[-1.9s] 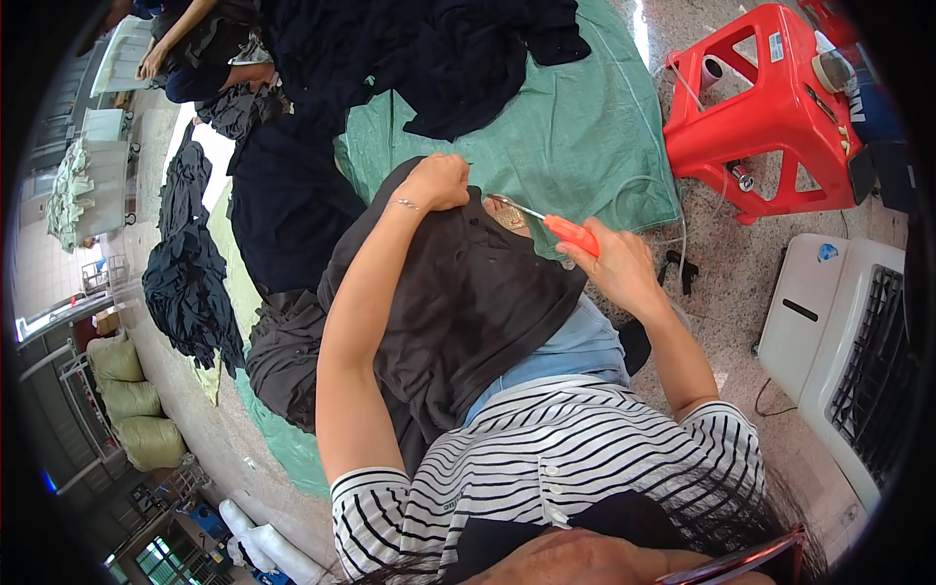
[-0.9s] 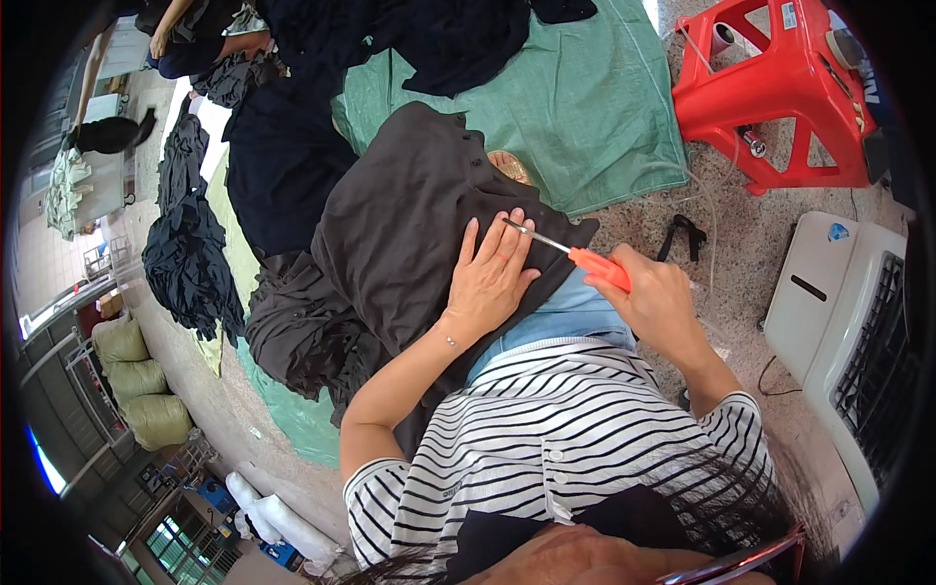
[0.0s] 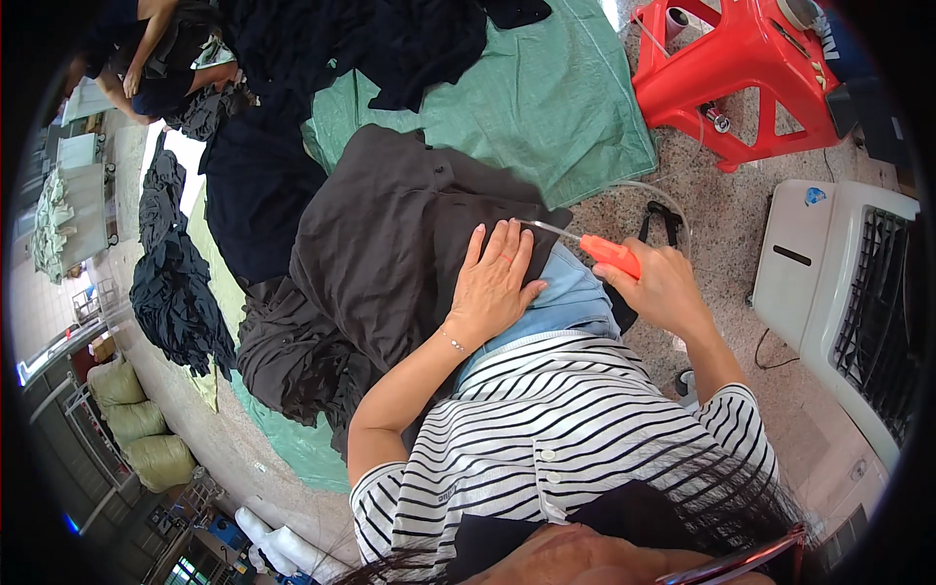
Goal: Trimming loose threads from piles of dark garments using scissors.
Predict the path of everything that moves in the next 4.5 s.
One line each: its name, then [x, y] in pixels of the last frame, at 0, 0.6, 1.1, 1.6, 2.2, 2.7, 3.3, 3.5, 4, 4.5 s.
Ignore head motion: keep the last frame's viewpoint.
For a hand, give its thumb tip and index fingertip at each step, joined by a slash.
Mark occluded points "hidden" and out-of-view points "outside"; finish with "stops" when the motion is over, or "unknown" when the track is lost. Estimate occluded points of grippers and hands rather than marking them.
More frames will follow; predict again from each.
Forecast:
orange-handled thread trimming tool: [592, 246] [645, 194] [647, 162] [579, 117] [562, 110] [558, 122] [625, 141] [622, 131] [518, 107] [561, 115]
dark gray-brown garment: [395, 241] [436, 270] [393, 297] [243, 410] [281, 420] stops
dark gray-brown garment: hidden hidden [365, 447] [365, 447] [365, 447] [365, 447] [383, 416] [388, 437] [370, 444] [375, 428]
left hand: [544, 283]/[527, 232] [416, 166]/[398, 169] [503, 245]/[501, 222] [163, 516]/[156, 511] [298, 333]/[293, 328] [431, 375]/[410, 362] [465, 273]/[457, 256] [454, 291]/[452, 288] [394, 578]/[391, 578] [406, 443]/[385, 468]
right hand: [600, 269]/[628, 263] [635, 210]/[654, 216] [633, 180]/[638, 163] [568, 145]/[586, 129] [558, 138]/[563, 112] [560, 150]/[564, 121] [607, 170]/[629, 146] [609, 161]/[628, 138] [519, 138]/[534, 109] [552, 143]/[569, 116]

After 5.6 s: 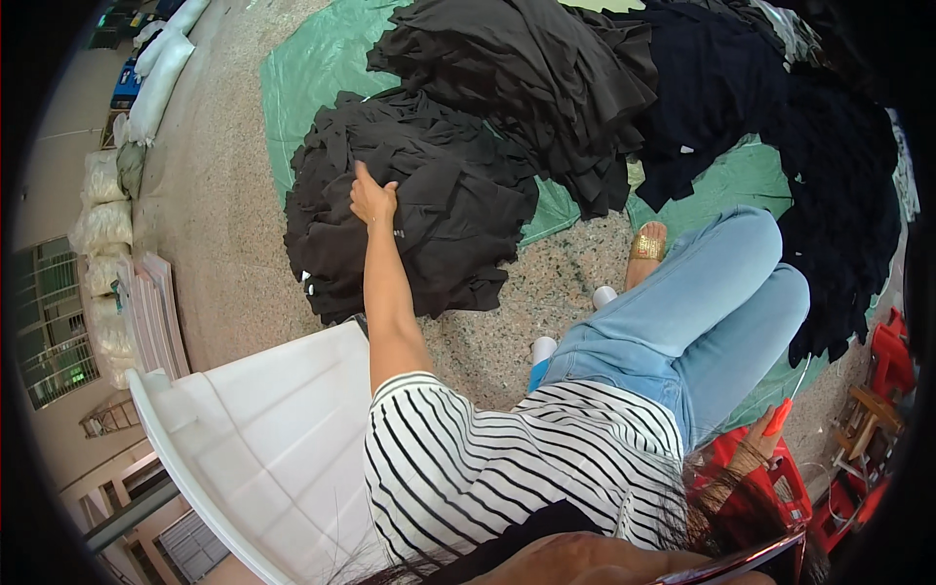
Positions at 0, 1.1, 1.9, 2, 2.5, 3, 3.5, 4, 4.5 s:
orange-handled thread trimming tool: [784, 409] [786, 403] [758, 438] [757, 432] [755, 433] [756, 417] [768, 407] [742, 450] [767, 400]
dark gray-brown garment: [417, 190] [328, 206] [417, 195] [417, 195] [420, 192] [328, 160] [225, 149] [756, 330] [751, 332]
bundle of dark gray-brown garments: [417, 212] [417, 212] [417, 212] [417, 212] [422, 205] [336, 177] [239, 176] [774, 367] [787, 411]
left hand: [393, 180]/[365, 163] [85, 256]/[85, 259] [487, 237]/[499, 209] [474, 245]/[482, 234] [471, 211]/[479, 193] [299, 187]/[299, 172] [130, 145]/[133, 116] [709, 427]/[736, 415] [665, 345]/[684, 339]
right hand: [771, 409]/[775, 411] [767, 383]/[767, 391] [750, 432]/[749, 442] [750, 426]/[749, 437] [745, 427]/[743, 441] [748, 415]/[748, 426] [759, 404]/[758, 414] [736, 443]/[731, 450] [749, 400]/[769, 398]

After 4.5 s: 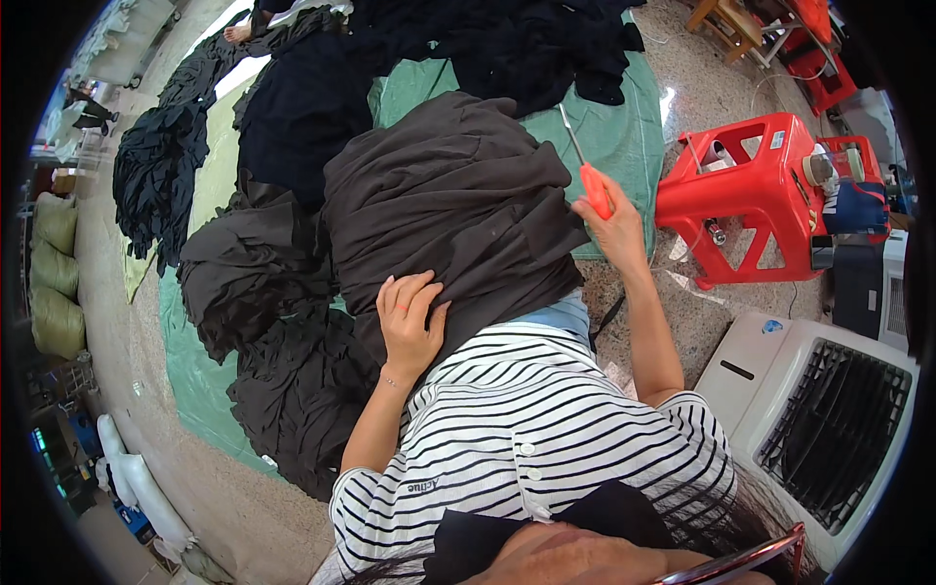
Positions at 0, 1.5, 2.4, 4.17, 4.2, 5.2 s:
orange-handled thread trimming tool: [589, 177] outside [563, 238] [575, 272] [572, 270] [602, 260]
dark gray-brown garment: [453, 212] [204, 135] [427, 206] [448, 219] [450, 217] [460, 219]
left hand: [444, 303]/[438, 287] [191, 249]/[168, 211] [469, 191]/[472, 182] [504, 199]/[493, 189] [507, 196]/[491, 189] [524, 176]/[523, 185]
right hand: [574, 204]/[591, 172] outside [568, 263]/[585, 242] [581, 293]/[600, 276] [577, 294]/[597, 279] [601, 281]/[627, 287]

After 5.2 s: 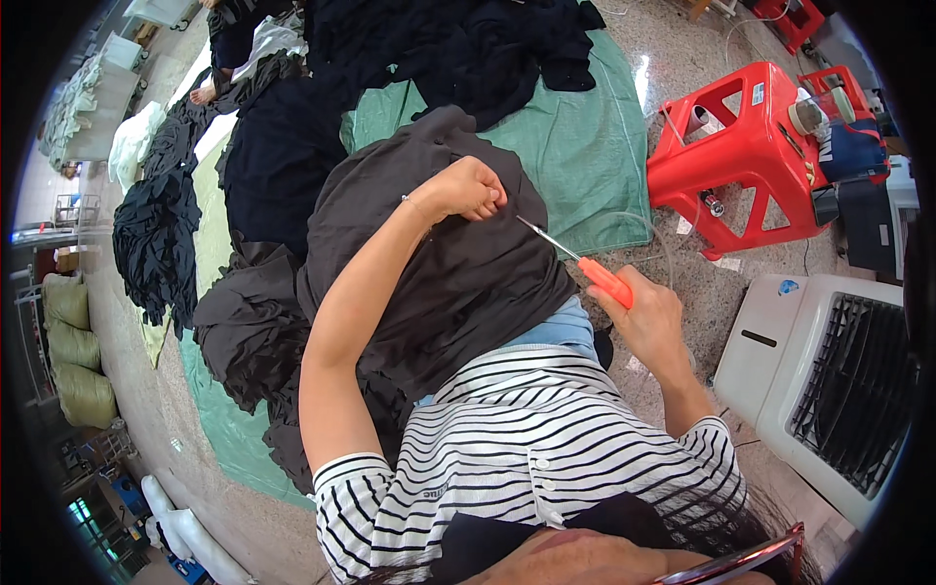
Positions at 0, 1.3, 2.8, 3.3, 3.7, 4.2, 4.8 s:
orange-handled thread trimming tool: [591, 269] [630, 232] [595, 170] [570, 192] [507, 116] [719, 89] outside
dark gray-brown garment: [439, 256] [437, 246] [205, 358] [253, 322] stops
dark gray-brown garment: hidden hidden [449, 244] [449, 244] [449, 244] [470, 243] [495, 239]
left hand: [500, 194]/[501, 202] [427, 129]/[408, 122] [52, 341]/[44, 335] [409, 260]/[387, 240] [390, 228]/[373, 215] [437, 282]/[388, 218] [425, 335]/[410, 297]
right hand: [593, 292]/[623, 292] [623, 253]/[640, 253] [588, 189]/[600, 179] [567, 211]/[579, 195] [507, 139]/[515, 133] [668, 97]/[676, 83] outside

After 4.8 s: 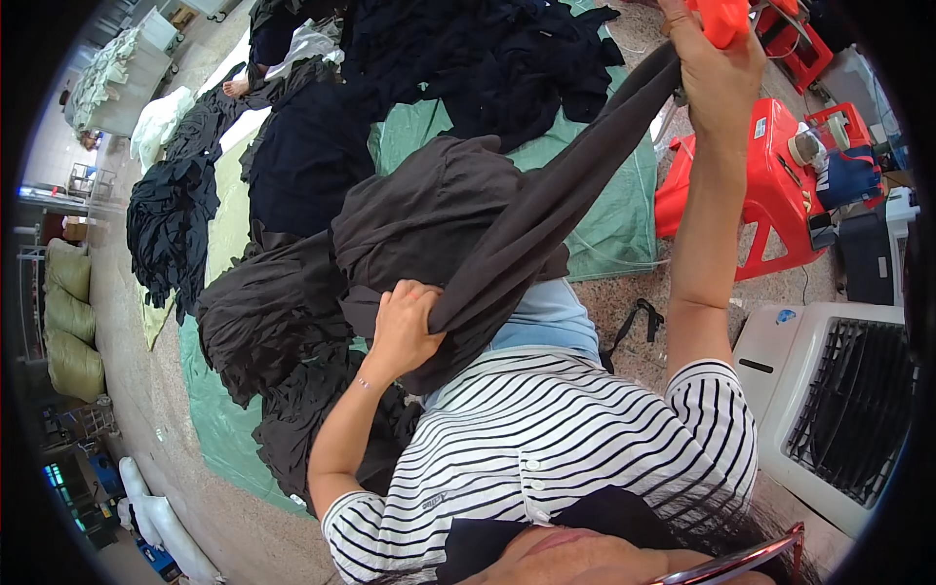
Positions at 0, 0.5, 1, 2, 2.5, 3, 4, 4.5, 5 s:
orange-handled thread trimming tool: [721, 18] outside [595, 208] [555, 229] [555, 235] [583, 229] [551, 240] [550, 234] [534, 218]
dark gray-brown garment: [519, 241] [387, 146] [444, 241] [428, 243] [430, 243] [435, 237] [452, 255] stops
left hand: [440, 331]/[431, 292] [226, 294]/[203, 272] [413, 280]/[410, 279] [530, 261]/[518, 220] [540, 254]/[523, 215] [539, 254]/[524, 215] [444, 183]/[441, 180] [414, 164]/[414, 162] [434, 187]/[436, 166]
right hand: outside [614, 6]/outside [592, 228]/[601, 200] [563, 249]/[590, 238] [566, 253]/[598, 246] [590, 250]/[621, 249] [554, 257]/[580, 251] [552, 253]/[576, 246] [539, 237]/[564, 230]

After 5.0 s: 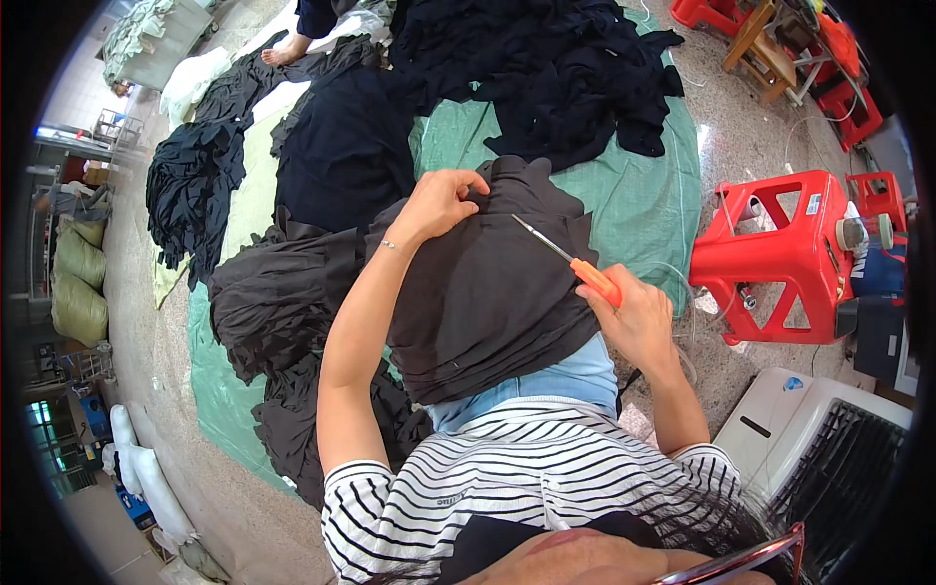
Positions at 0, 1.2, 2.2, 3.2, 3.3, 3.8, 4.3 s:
orange-handled thread trimming tool: [582, 269] [628, 316] [596, 302] [690, 274] [697, 275] [664, 240] [645, 252]
dark gray-brown garment: [483, 285] [485, 278] [476, 283] [478, 279] [472, 247] [218, 336] [282, 303]
left hand: [477, 209]/[482, 187] [516, 251]/[512, 234] [515, 242]/[513, 230] [546, 250]/[550, 228] [406, 238]/[403, 212] unknown
right hand: [584, 291]/[610, 287] [623, 334]/[645, 334] [593, 323]/[619, 322] [679, 283]/[687, 284] [685, 284]/[692, 282] [646, 250]/[657, 241] [627, 272]/[648, 266]

